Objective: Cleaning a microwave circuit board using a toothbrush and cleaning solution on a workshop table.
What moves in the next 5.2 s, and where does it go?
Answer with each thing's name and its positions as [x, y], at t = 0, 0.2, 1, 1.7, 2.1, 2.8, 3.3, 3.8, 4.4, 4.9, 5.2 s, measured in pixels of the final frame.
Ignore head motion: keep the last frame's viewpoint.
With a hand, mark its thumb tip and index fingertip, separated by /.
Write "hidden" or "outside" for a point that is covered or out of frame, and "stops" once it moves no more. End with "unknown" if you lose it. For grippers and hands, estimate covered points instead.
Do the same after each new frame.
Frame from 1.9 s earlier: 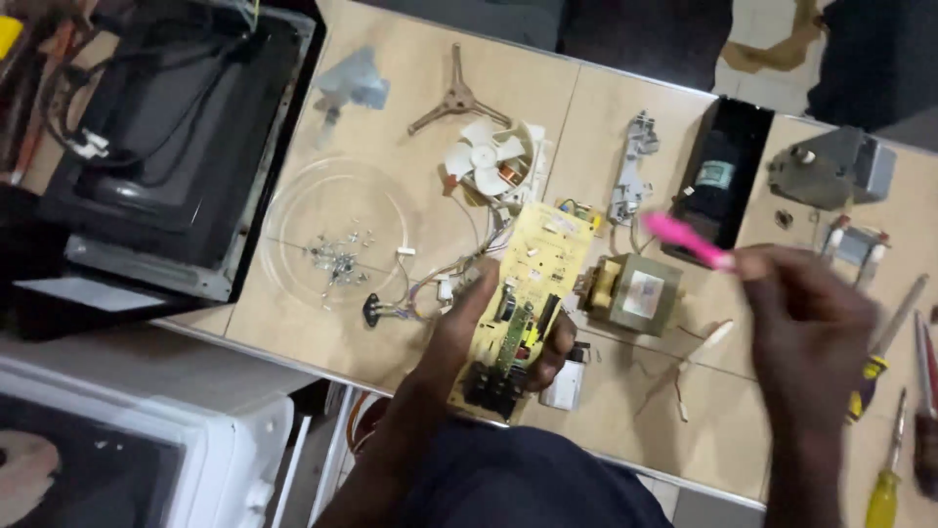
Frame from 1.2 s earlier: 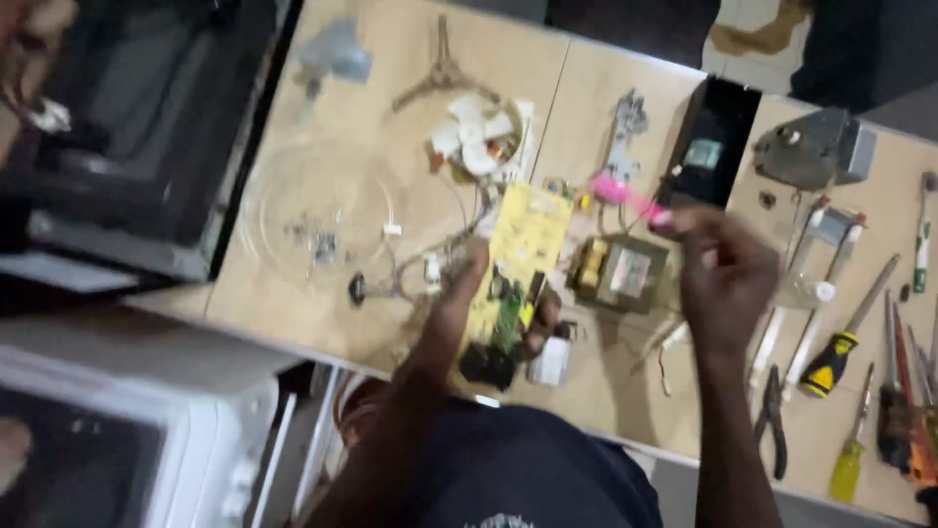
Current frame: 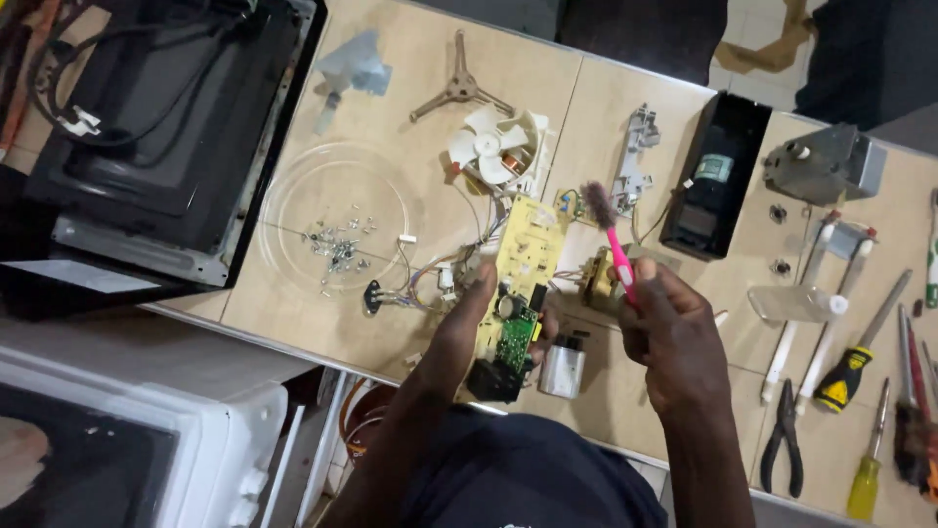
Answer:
green and yellow circuit board: [517, 298] [519, 296] [524, 293] [500, 299] [523, 278] [512, 275] [543, 281] [516, 266] [493, 262] [517, 283] [518, 286]
pink toothbrush: [620, 261] [624, 261] [568, 271] [681, 262] [616, 248] [631, 291] [605, 260] [664, 291] [643, 325] [651, 321] [633, 308]
left hand: [493, 250]/[563, 300] [486, 243]/[561, 305] [496, 241]/[559, 287] [489, 271]/[529, 280] [554, 310]/[500, 237] [534, 309]/[483, 240] [558, 323]/[517, 241] [525, 298]/[485, 232] [513, 288]/[454, 232] [544, 303]/[482, 260] [552, 325]/[507, 282]
right hand: [644, 266]/[613, 271] [650, 266]/[616, 275] [612, 276]/[606, 292] [701, 266]/[701, 265] [641, 246]/[647, 253] [652, 292]/[656, 300] [625, 259]/[628, 261] [690, 297]/[687, 295] [675, 335]/[675, 326] [679, 314]/[682, 326] [660, 306]/[664, 315]

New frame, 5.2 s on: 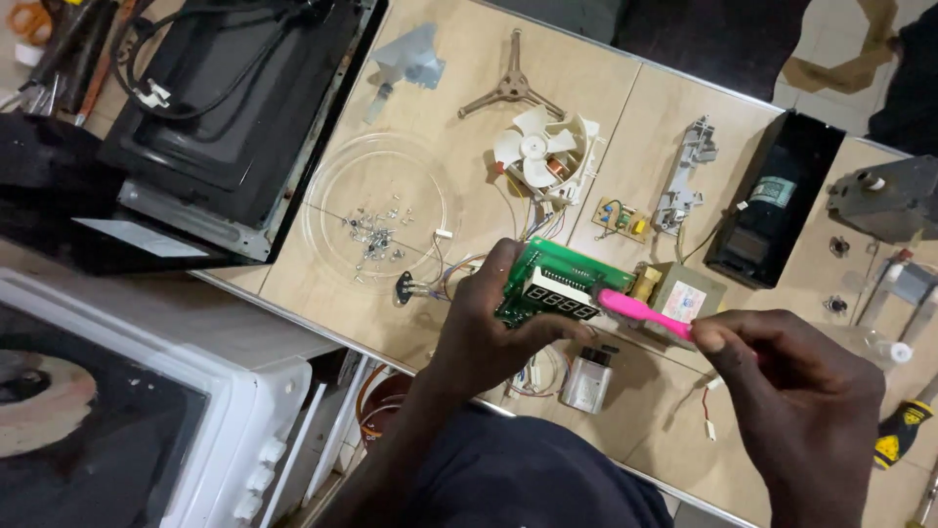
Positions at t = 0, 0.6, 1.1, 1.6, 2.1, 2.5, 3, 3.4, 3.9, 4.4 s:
green and yellow circuit board: [554, 289] [558, 290] [585, 292] [572, 287] [523, 274] [532, 269] [526, 279] [564, 273] [554, 276] [532, 261]
pink toothbrush: [671, 324] [632, 303] [636, 305] [619, 294] [757, 261] [710, 274] [697, 269] [604, 286] [660, 272] [748, 198]
left hand: [584, 332]/[542, 283] [568, 317]/[565, 290] [587, 320]/[579, 278] [562, 298]/[569, 276] [538, 290]/[525, 254] [548, 285]/[527, 258] [511, 299]/[519, 264] [533, 293]/[552, 266] [540, 293]/[540, 262] [513, 277]/[521, 247]
right hand: [700, 325]/[704, 336] [666, 295]/[681, 298] [671, 288]/[686, 303] [651, 278]/[662, 280] [792, 256]/[807, 255] [741, 257]/[749, 258] [721, 266]/[732, 267] [635, 275]/[653, 258] [699, 239]/[706, 249] [793, 184]/[818, 189]

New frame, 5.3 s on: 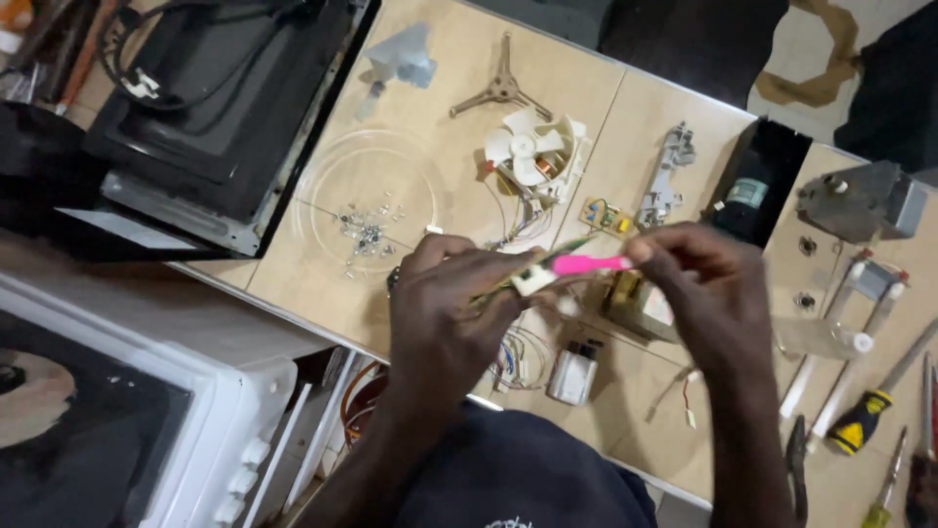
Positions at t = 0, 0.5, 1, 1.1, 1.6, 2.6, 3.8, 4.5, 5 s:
green and yellow circuit board: [525, 274] [460, 282] [505, 340] [509, 349] [470, 357] [517, 318] [499, 305] [515, 280] [519, 285]
pink toothbrush: [608, 264] [672, 252] [670, 282] [609, 291] [647, 167] [657, 221] [590, 278] [681, 310] [663, 298]
left hand: [530, 287]/[533, 246] [471, 271]/[481, 258] [509, 255]/[547, 293] [534, 271]/[558, 315] [503, 285]/[504, 334] [511, 276]/[532, 266] [479, 235]/[506, 251] [433, 216]/[539, 208] [431, 220]/[544, 201]
right hand: [631, 246]/[626, 254] [698, 240]/[702, 237] [694, 266]/[723, 252] [642, 285]/[653, 257] [660, 161]/[684, 131] [689, 218]/[695, 211] [622, 305]/[635, 304] [711, 311]/[709, 312] [692, 298]/[687, 304]

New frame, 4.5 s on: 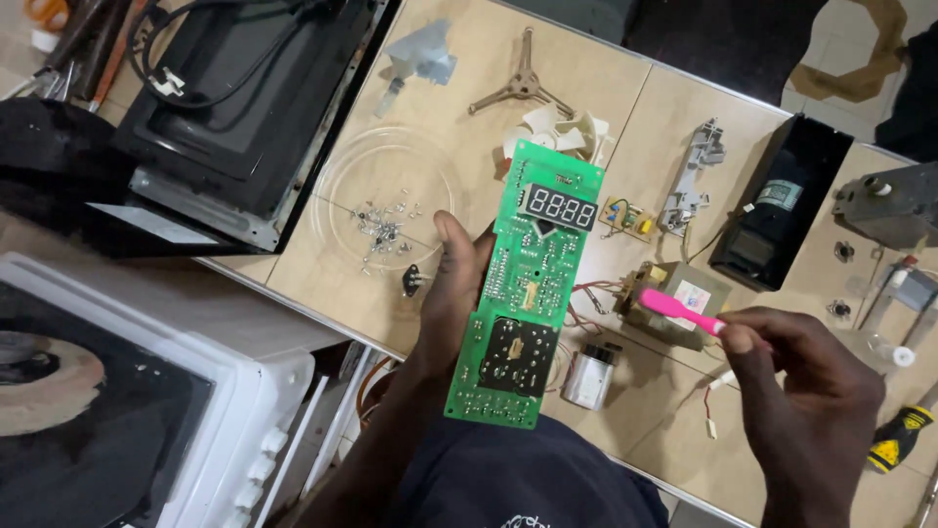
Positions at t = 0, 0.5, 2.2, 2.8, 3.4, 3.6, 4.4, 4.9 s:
green and yellow circuit board: [528, 286] [531, 291] [509, 267] [552, 249] [539, 247] [576, 264] [589, 256] [559, 232]
pink toothbrush: [701, 320] [682, 308] [555, 428] [674, 354] [614, 337] [640, 296] [601, 353] [595, 302]
left hand: [446, 220]/[555, 212] [443, 224]/[560, 205] [426, 227]/[508, 218] [499, 198]/[583, 195] [499, 201]/[576, 191] [528, 205]/[610, 213] [572, 214]/[631, 210] [524, 200]/[582, 184]
right hand: [733, 323]/[731, 323] [712, 309]/[707, 314] [588, 430]/[579, 413] [701, 367]/[695, 366] [662, 347]/[654, 342] [678, 322]/[673, 313] [649, 356]/[641, 342] [618, 333]/[620, 339]

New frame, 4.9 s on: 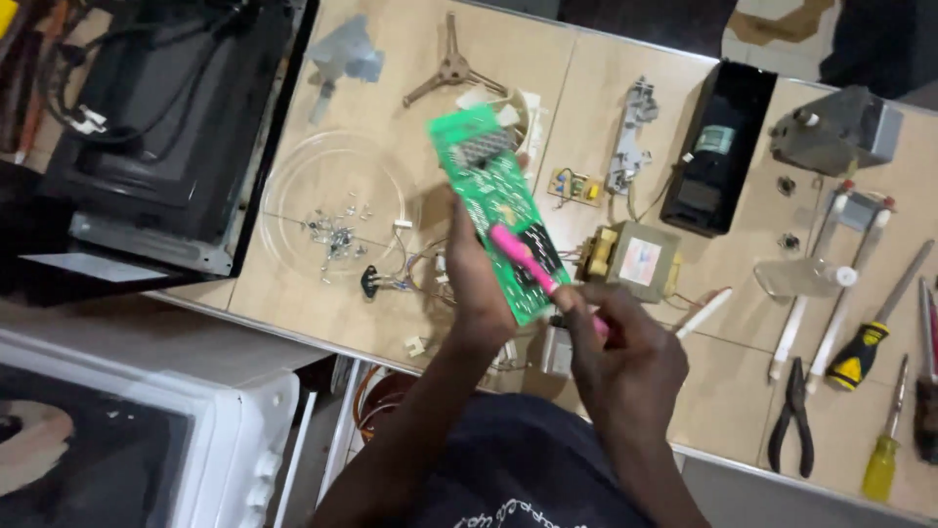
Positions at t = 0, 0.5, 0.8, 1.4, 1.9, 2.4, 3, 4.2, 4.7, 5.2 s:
green and yellow circuit board: [498, 214] [503, 192] [431, 157] [441, 176] [439, 185] [469, 190] [440, 176] [708, 299] [730, 314] [718, 312]
pink toothbrush: [542, 277] [550, 272] [600, 359] [596, 316] [599, 290] [595, 286] [716, 344] [817, 416] stops
small clear bottle with white cap: [803, 277] [803, 277] [803, 277] [803, 277] [803, 277] [803, 277] [803, 277] [838, 319] [836, 301] [866, 297]
left hand: [457, 188]/[513, 164] [456, 185]/[482, 162] [390, 158]/[428, 122] [372, 177]/[427, 110] [372, 193]/[421, 124] [399, 197]/[456, 130] [379, 180]/[457, 128] [659, 246]/[732, 244] [689, 260]/[742, 251] [672, 256]/[746, 266]
right hand: [567, 304]/[572, 309] [574, 304]/[585, 307] [622, 377]/[619, 374] [623, 342]/[617, 328] [621, 336]/[618, 320] [628, 319]/[623, 305] [727, 376]/[722, 365] [838, 325]/[861, 297] [818, 291]/[815, 288] [835, 303]/[884, 262]

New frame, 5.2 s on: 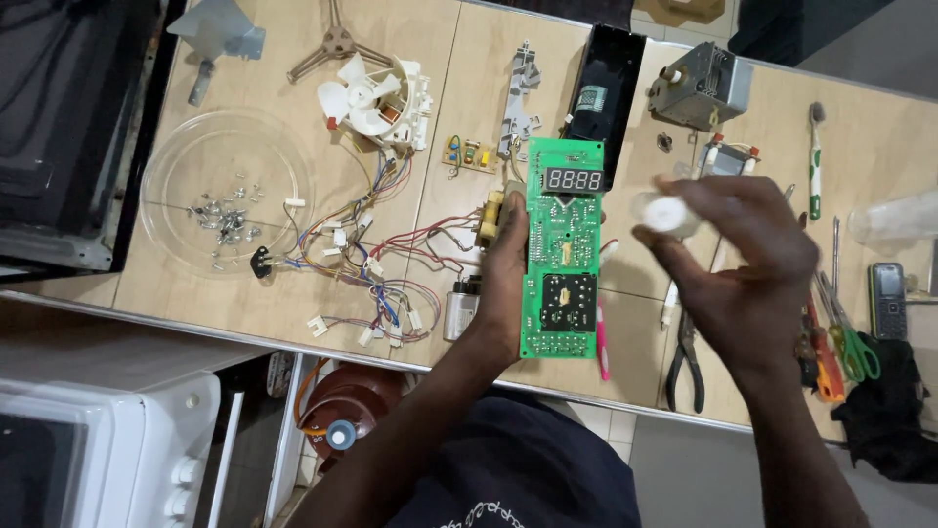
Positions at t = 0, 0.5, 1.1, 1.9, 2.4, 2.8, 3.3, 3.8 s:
green and yellow circuit board: [563, 249] [526, 256] [498, 254] [501, 246] [474, 227] [433, 221] [385, 200] [384, 205]
pink toothbrush: [602, 326] [602, 326] [602, 326] [595, 296] [476, 266] [443, 324] [469, 329] [390, 288]
small clear bottle with white cap: [664, 214] [681, 229] [668, 227] stops
left hand: [514, 198]/[585, 204] [476, 208]/[529, 206] [454, 206]/[505, 200] [459, 195]/[511, 195] [422, 186]/[467, 196] [393, 185]/[428, 177] [333, 168]/[377, 161] [319, 179]/[372, 160]
right hand: [642, 223]/[670, 178] [671, 225]/[706, 210] [618, 318]/[634, 308] [619, 336]/[624, 319] [520, 314]/[513, 308] [506, 344]/[494, 338] [523, 365]/[520, 351] [451, 319]/[451, 309]

